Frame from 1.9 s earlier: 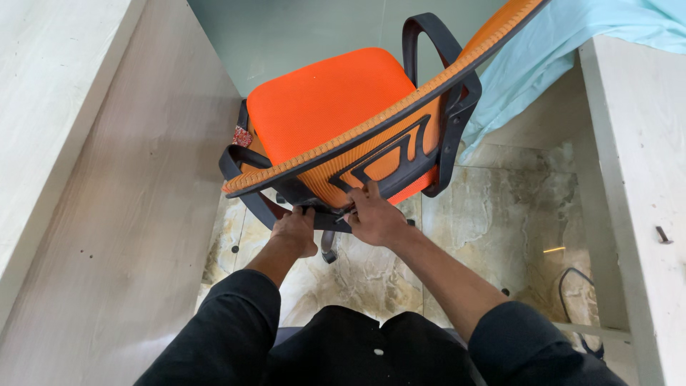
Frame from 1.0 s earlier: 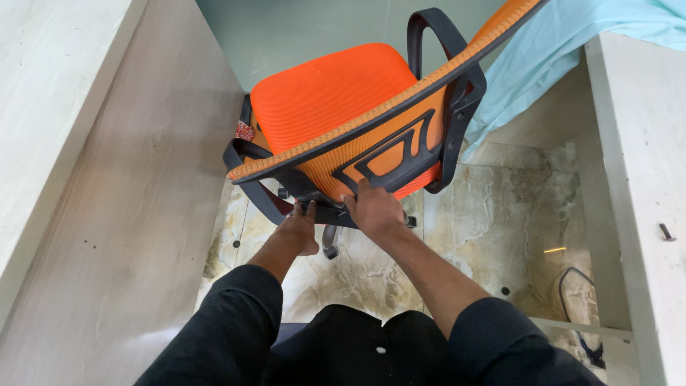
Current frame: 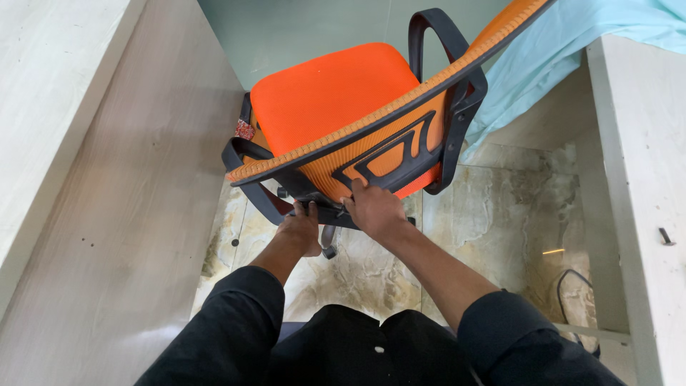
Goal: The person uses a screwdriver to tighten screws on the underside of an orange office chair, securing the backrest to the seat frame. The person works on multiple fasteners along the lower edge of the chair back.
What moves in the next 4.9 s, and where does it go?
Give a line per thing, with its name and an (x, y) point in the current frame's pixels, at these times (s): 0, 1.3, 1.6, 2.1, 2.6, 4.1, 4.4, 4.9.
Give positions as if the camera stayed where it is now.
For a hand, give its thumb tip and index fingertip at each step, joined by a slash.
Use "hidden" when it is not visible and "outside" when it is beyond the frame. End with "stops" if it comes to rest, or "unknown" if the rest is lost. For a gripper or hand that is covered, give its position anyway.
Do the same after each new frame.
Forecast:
right hand: (346, 203)/(361, 194) (349, 208)/(353, 192) (356, 212)/(352, 197) (348, 206)/(351, 193) (346, 209)/(345, 193) (349, 204)/(346, 191) (352, 204)/(362, 196) (353, 212)/(356, 198)

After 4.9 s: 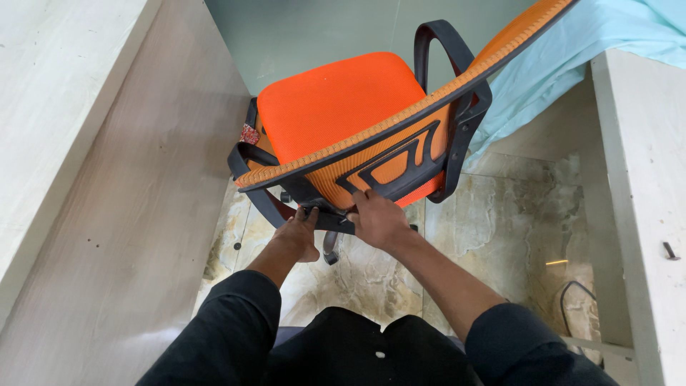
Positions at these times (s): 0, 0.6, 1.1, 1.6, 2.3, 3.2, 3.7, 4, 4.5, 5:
left hand: (311, 251)/(314, 205) (308, 249)/(314, 205) (312, 249)/(313, 205) (312, 249)/(313, 205) (320, 231)/(317, 213) (324, 245)/(323, 215) (328, 233)/(332, 213) (327, 231)/(331, 218) (323, 238)/(329, 219) (325, 242)/(326, 219)
right hand: (355, 218)/(359, 204) (353, 204)/(368, 198) (354, 208)/(358, 195) (354, 212)/(357, 201) (344, 212)/(360, 204) (347, 208)/(358, 195) (357, 198)/(372, 192) (351, 212)/(348, 196) stops

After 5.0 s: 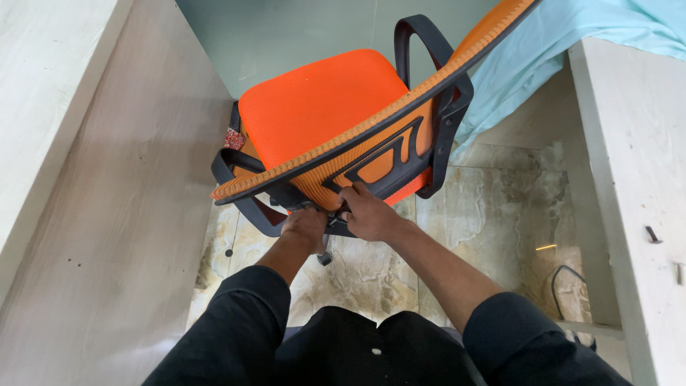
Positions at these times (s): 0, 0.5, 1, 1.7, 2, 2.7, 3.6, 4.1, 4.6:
left hand: (319, 246)/(318, 223) (319, 250)/(316, 223) (319, 252)/(313, 223) (316, 244)/(314, 221) (318, 244)/(313, 221) (320, 248)/(312, 221) (320, 252)/(312, 221) (319, 247)/(324, 214) (339, 223)/(342, 207)
right hand: (345, 214)/(342, 198) (342, 215)/(336, 202) (343, 225)/(345, 205) (352, 219)/(352, 207) (357, 224)/(350, 203) (352, 222)/(350, 208) (354, 220)/(358, 198) (340, 216)/(354, 204) (339, 219)/(353, 206)

